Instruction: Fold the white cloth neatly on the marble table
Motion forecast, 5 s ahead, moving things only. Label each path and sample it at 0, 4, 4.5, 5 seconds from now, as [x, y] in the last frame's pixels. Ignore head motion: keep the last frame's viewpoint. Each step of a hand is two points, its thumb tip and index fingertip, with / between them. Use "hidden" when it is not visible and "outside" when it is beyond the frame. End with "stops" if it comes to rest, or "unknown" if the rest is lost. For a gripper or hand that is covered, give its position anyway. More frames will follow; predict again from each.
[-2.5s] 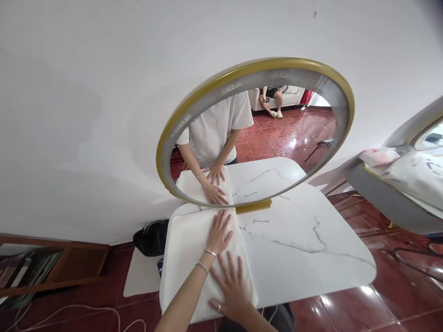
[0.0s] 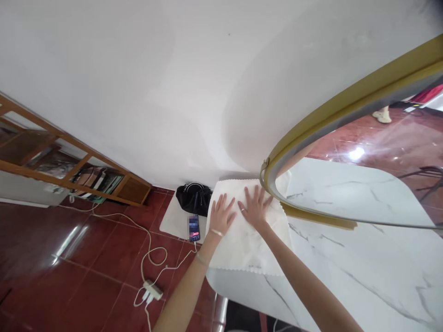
white cloth: [248, 227] [300, 227] [364, 231] outside
left hand: [234, 214]/[234, 200] [273, 222]/[273, 216] unknown

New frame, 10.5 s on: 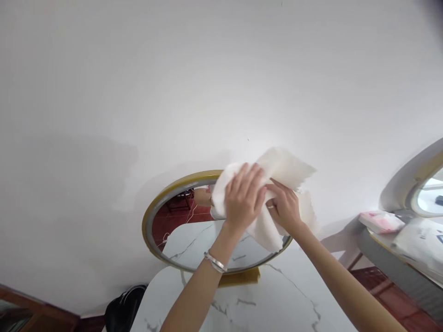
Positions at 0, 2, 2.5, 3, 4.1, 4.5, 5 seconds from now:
white cloth: [267, 192] [281, 223] [296, 266] outside outside outside outside
left hand: [265, 189]/[263, 170] [298, 232]/[305, 227] [283, 283]/[291, 267] outside outside outside outside

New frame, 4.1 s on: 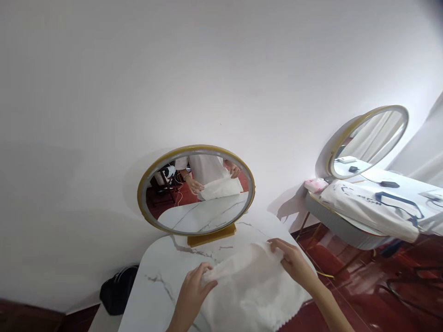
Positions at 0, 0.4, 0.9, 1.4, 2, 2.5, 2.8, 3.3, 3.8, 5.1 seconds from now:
white cloth: [253, 288] [259, 279] [260, 280] [276, 275] [282, 277] [288, 271] [293, 269] [282, 231] [292, 263] [262, 252]
left hand: [214, 279]/[212, 272] [222, 260]/[218, 267] [221, 259]/[222, 266] [230, 273]/[230, 274] [257, 281]/[254, 269] [276, 270]/[278, 260] [251, 279]/[252, 284] [235, 243]/[232, 244] unknown
right hand: [287, 266]/[273, 255] [277, 239]/[276, 243] [272, 235]/[272, 242] [280, 232]/[278, 231] [284, 228]/[283, 232] [285, 231]/[285, 233] [302, 227]/[303, 226] [320, 207]/[323, 205] [334, 223]/[331, 213] [254, 224]/[254, 214]

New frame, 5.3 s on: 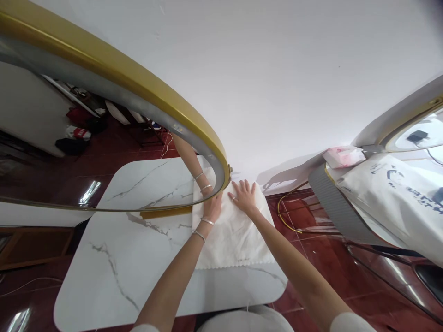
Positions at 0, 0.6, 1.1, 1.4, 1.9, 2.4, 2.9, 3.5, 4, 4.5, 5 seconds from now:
white cloth: [232, 228] [238, 215] [237, 252] [241, 221] [238, 255] [222, 256] [221, 257] [188, 258] [174, 261] [139, 266] [124, 271]
left hand: [220, 196]/[221, 189] [228, 194]/[229, 182] [225, 265]/[223, 246] [232, 233]/[228, 216] [228, 267]/[227, 248] [189, 237]/[185, 229] [200, 233]/[201, 218] [184, 228]/[183, 212] [205, 225]/[208, 209] [178, 230]/[180, 213] [136, 238]/[133, 223]
right hand: [230, 193]/[233, 182] [244, 198]/[247, 186] [249, 257]/[253, 236] [250, 225]/[254, 207] [246, 277]/[247, 254] [227, 273]/[226, 253] [227, 273]/[226, 253] [187, 320]/[177, 289] [168, 322]/[163, 288] [130, 321]/[124, 296] [145, 253]/[146, 235]

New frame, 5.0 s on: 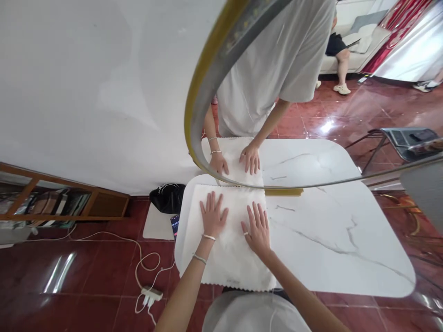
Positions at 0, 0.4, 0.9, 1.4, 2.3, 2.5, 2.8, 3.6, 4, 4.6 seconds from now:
white cloth: [228, 237] [221, 222] [224, 224] [220, 214] [255, 246] [254, 232] [236, 236] [259, 240] [264, 240] [260, 239]
left hand: [227, 209]/[224, 195] [220, 194]/[215, 182] [218, 195]/[211, 184] [207, 187]/[205, 178] [235, 247]/[230, 229] [235, 224]/[232, 208] [216, 229]/[212, 215] [236, 231]/[233, 217] [240, 237]/[241, 225] [225, 220]/[223, 212]
right hand: [245, 224]/[249, 208] [225, 195]/[231, 182] [223, 192]/[225, 181] [214, 188]/[215, 175] [244, 267]/[239, 248] [243, 242]/[240, 224] [224, 250]/[220, 230] [248, 250]/[243, 232] [254, 257]/[249, 241] [263, 265]/[250, 250]

